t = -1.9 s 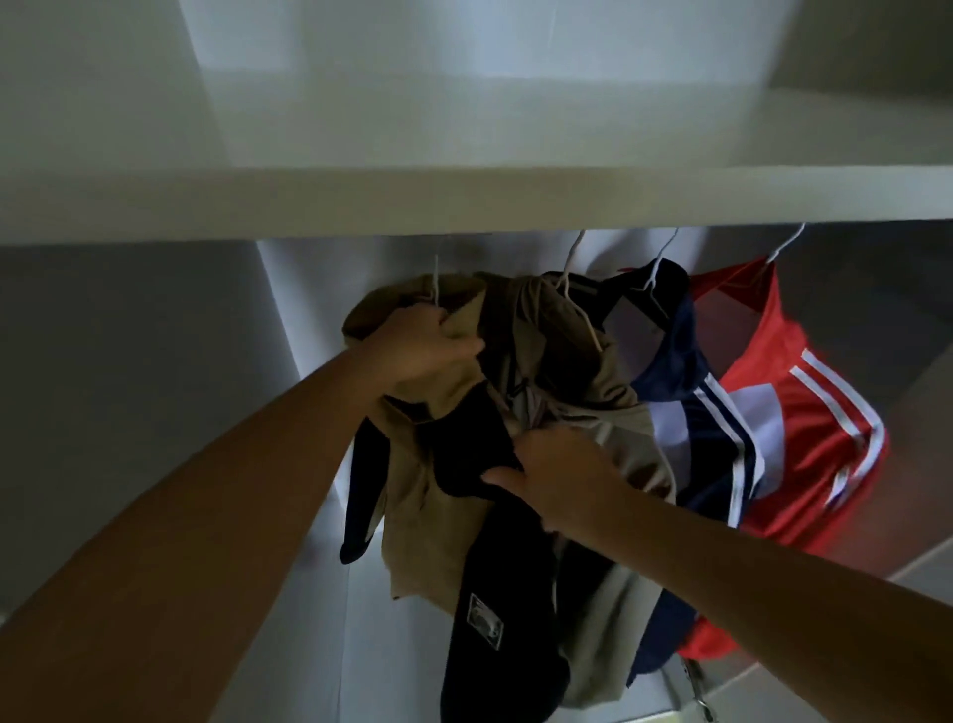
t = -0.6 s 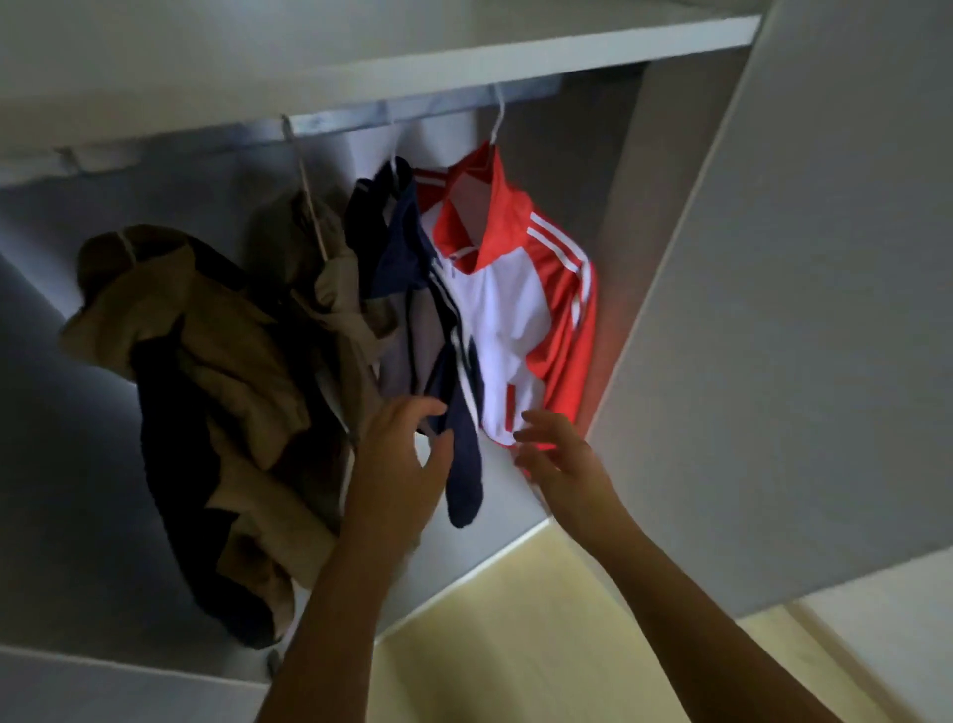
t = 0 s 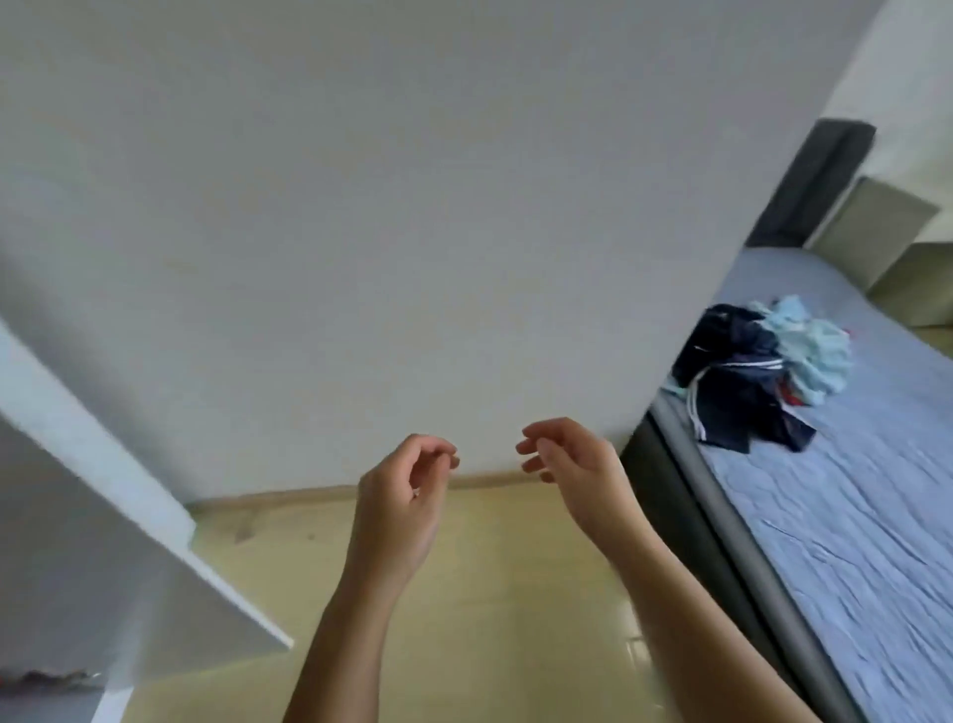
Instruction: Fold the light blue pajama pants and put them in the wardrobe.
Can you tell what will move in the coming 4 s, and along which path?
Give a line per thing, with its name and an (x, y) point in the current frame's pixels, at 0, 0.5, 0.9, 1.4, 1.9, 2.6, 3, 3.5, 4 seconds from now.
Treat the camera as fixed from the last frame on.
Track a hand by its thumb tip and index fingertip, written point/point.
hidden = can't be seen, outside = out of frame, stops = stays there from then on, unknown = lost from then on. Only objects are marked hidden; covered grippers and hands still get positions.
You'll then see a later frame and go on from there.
navy track pants with white stripes: (740, 395) (740, 395) (740, 395) (740, 395) (755, 368) (770, 364) (780, 375) (811, 373) (809, 397)
dark blue velvet pajamas: (712, 335) (712, 335) (712, 335) (712, 335) (712, 335) (733, 321) (744, 326) (747, 338) (742, 349)
left hand: (443, 460)/(461, 459) (746, 343)/(761, 345) (802, 327)/(814, 327) (753, 341)/(746, 310) (751, 348)/(758, 343) (740, 345)/(746, 344) (738, 331)/(738, 326) (711, 351)/(711, 347) (686, 377)/(692, 377)
right hand: (541, 444)/(520, 436) (815, 366)/(801, 353) (856, 350)/(846, 340) (778, 367)/(794, 360) (749, 355)/(782, 349) (739, 353)/(766, 348) (787, 361)/(791, 352) (770, 362)/(762, 334) (748, 388)/(745, 380)

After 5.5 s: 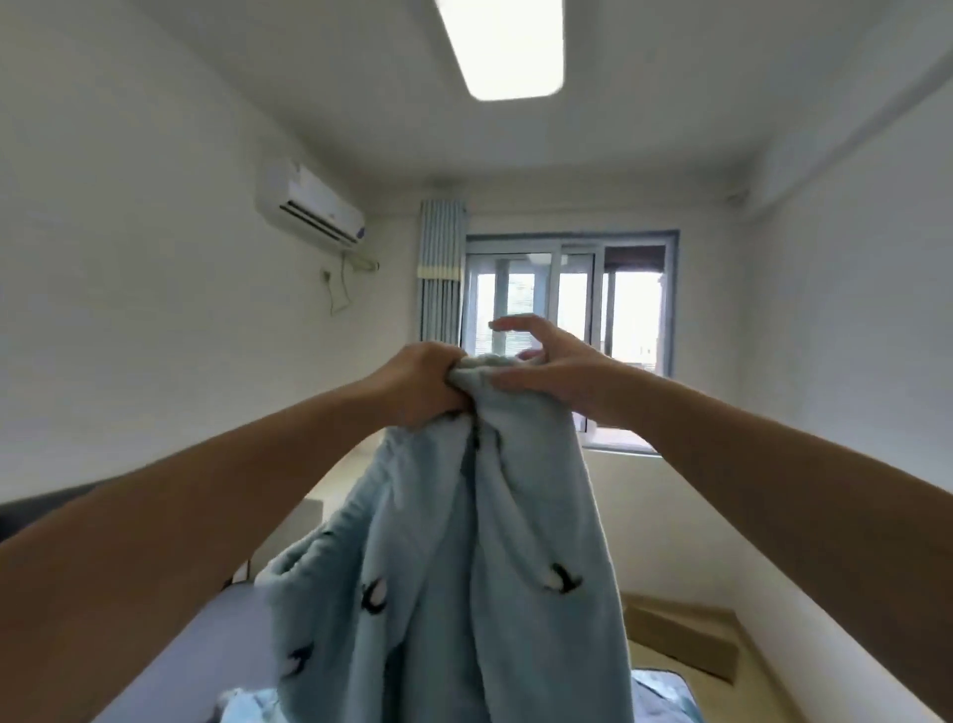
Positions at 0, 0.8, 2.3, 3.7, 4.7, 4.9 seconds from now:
light blue pajama pants: (469, 574) (556, 631) (589, 597) outside outside outside
left hand: (473, 394)/(461, 391) (453, 489)/(436, 480) (453, 393)/(398, 397) (390, 493)/(428, 485) outside outside
right hand: (488, 379)/(484, 335) (663, 449)/(642, 457) (784, 417)/(830, 417) (754, 550)/(724, 510) outside outside

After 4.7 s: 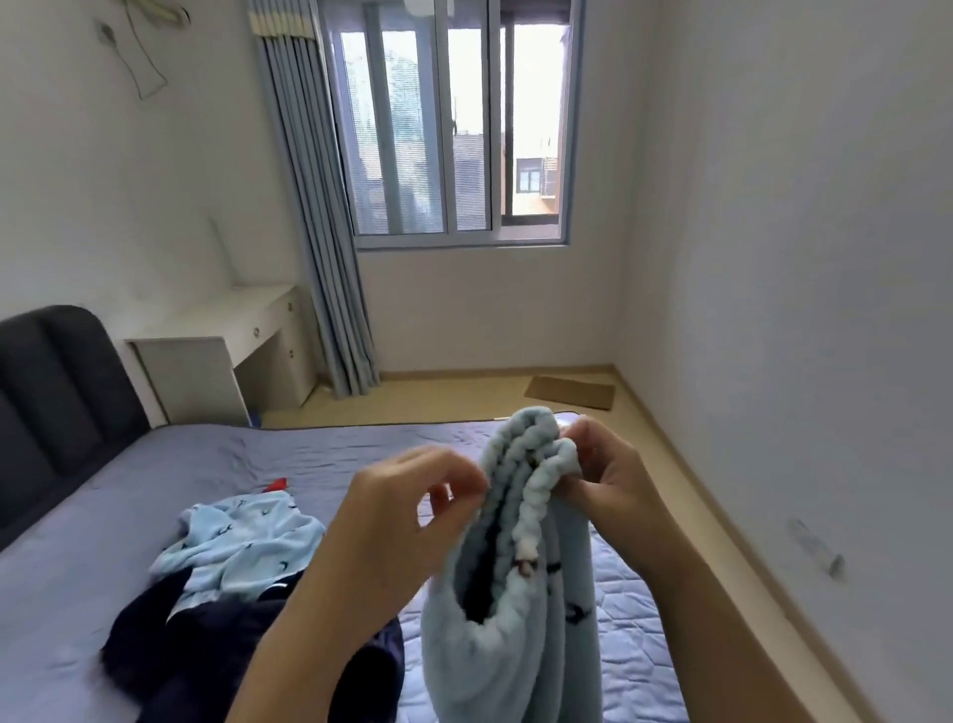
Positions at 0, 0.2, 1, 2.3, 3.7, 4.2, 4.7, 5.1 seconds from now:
light blue pajama pants: (518, 604) (521, 616) (506, 656) (497, 527) (448, 430) (416, 311) (477, 323) (530, 340)
left hand: (478, 497)/(486, 488) (451, 552)/(475, 542) (491, 638)/(506, 563) (419, 463)/(426, 476) (357, 286)/(373, 284) (338, 105)/(340, 63) (334, 96)/(298, 99) (466, 196)/(439, 200)
right hand: (532, 472)/(556, 465) (535, 476)/(552, 467) (518, 512)/(550, 513) (574, 376)/(563, 367) (533, 400)/(565, 385) (558, 89)/(568, 106) outside/(598, 81) (581, 169)/(598, 216)

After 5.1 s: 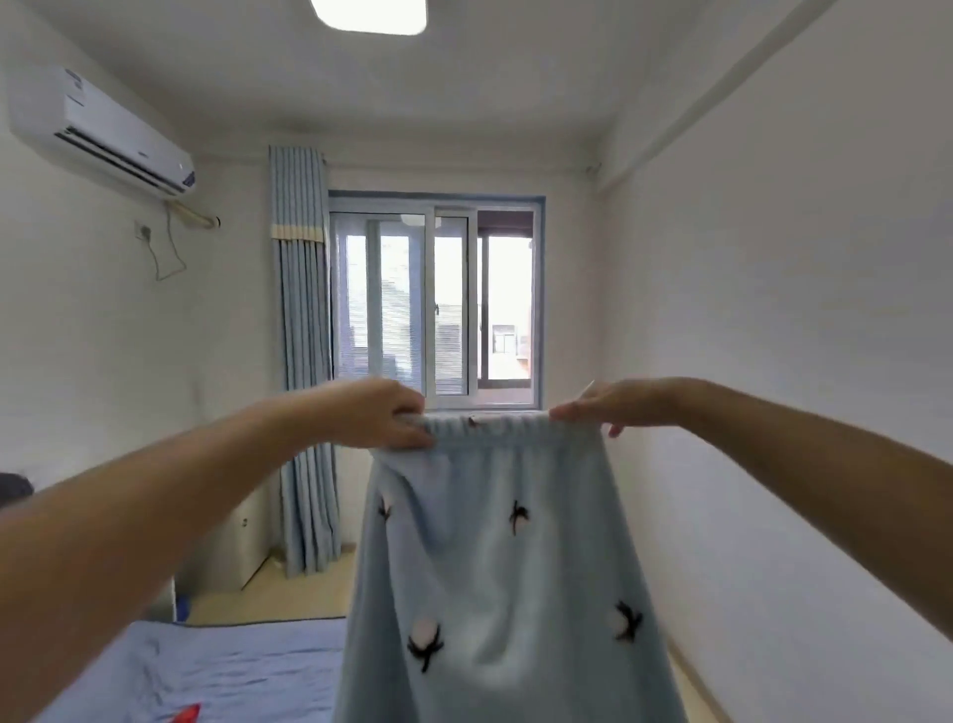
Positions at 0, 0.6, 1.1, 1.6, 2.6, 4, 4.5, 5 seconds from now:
light blue pajama pants: (499, 589) (482, 503) (457, 589) (462, 624) (467, 718) outside outside outside
left hand: (436, 434)/(410, 435) (426, 392)/(438, 370) (422, 429)/(423, 417) (410, 463)/(420, 446) (432, 645)/(424, 617) outside outside outside
right hand: (542, 422)/(562, 450) (542, 399)/(545, 379) (538, 431)/(540, 430) (530, 469)/(526, 463) (562, 644)/(556, 621) outside outside outside

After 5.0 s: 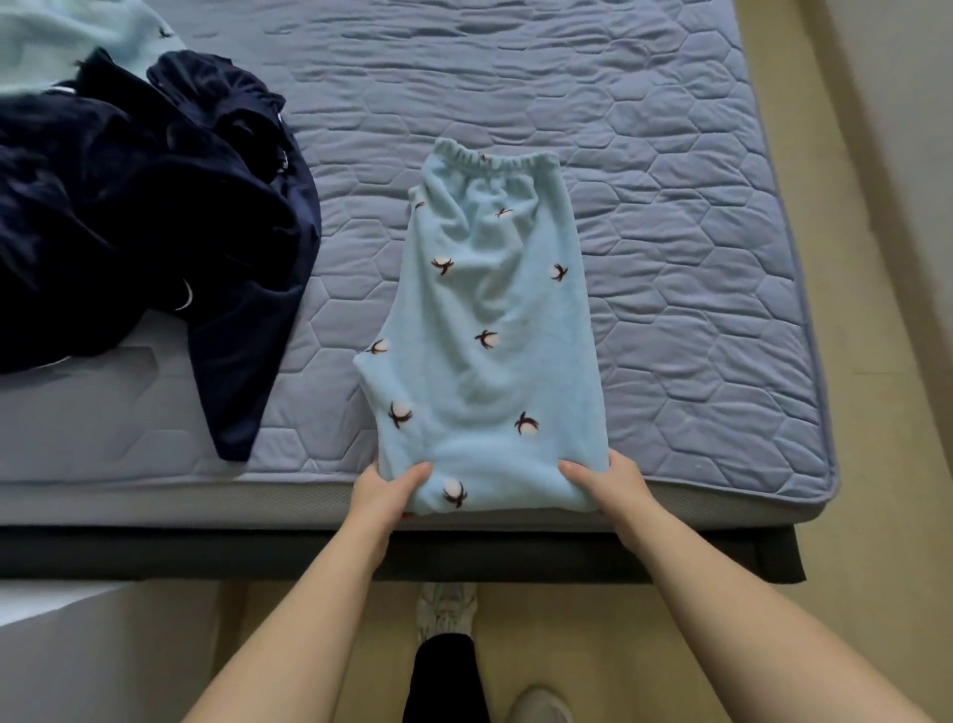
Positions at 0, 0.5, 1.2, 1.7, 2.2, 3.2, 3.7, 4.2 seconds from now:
light blue pajama pants: (488, 343) (496, 448) (500, 315) (489, 358) (495, 364) hidden hidden hidden
left hand: (428, 464)/(412, 456) (425, 615)/(404, 584) (418, 235)/(385, 214) (474, 341)/(467, 292) (446, 338)/(439, 361) unknown
right hand: (561, 465)/(570, 450) (611, 617)/(607, 587) (586, 243)/(611, 228) (504, 351)/(518, 299) (553, 337)/(568, 352) unknown

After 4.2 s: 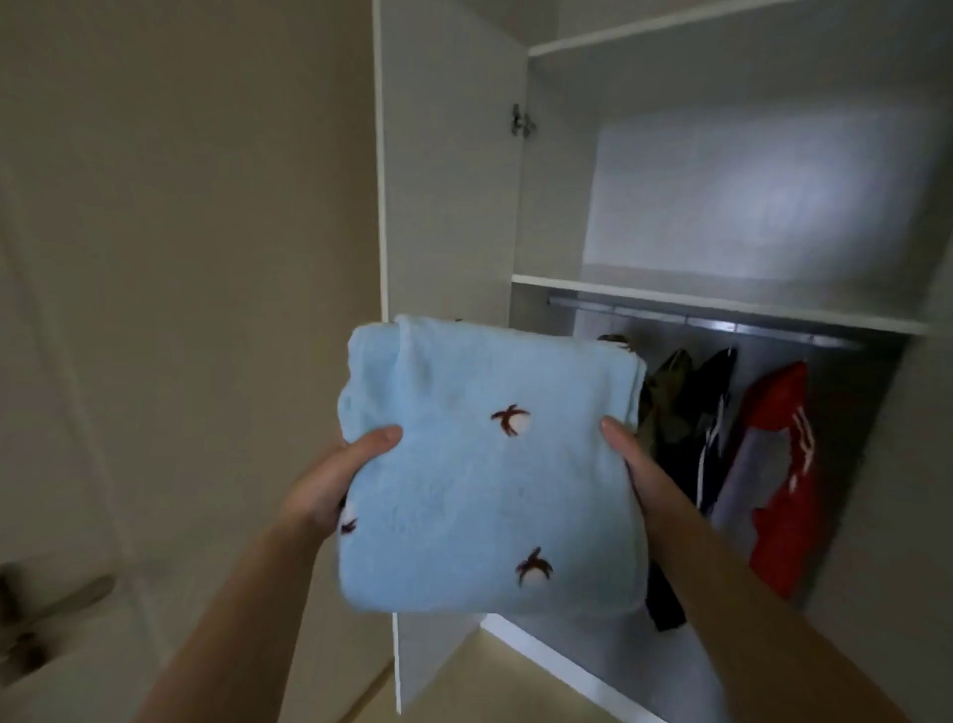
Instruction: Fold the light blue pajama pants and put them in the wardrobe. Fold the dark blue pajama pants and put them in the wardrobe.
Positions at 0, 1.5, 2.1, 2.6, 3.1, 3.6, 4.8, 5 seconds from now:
light blue pajama pants: (494, 470) (609, 255) (610, 257) (613, 257) (601, 232) hidden hidden hidden
left hand: (407, 445)/(410, 433) (590, 236)/(578, 227) (616, 251)/(616, 242) (610, 243)/(599, 241) (688, 220)/(687, 214) outside unknown
right hand: (593, 427)/(562, 432) (639, 244)/(651, 253) (618, 253)/(633, 245) (626, 250)/(642, 246) (709, 236)/(722, 228) outside unknown

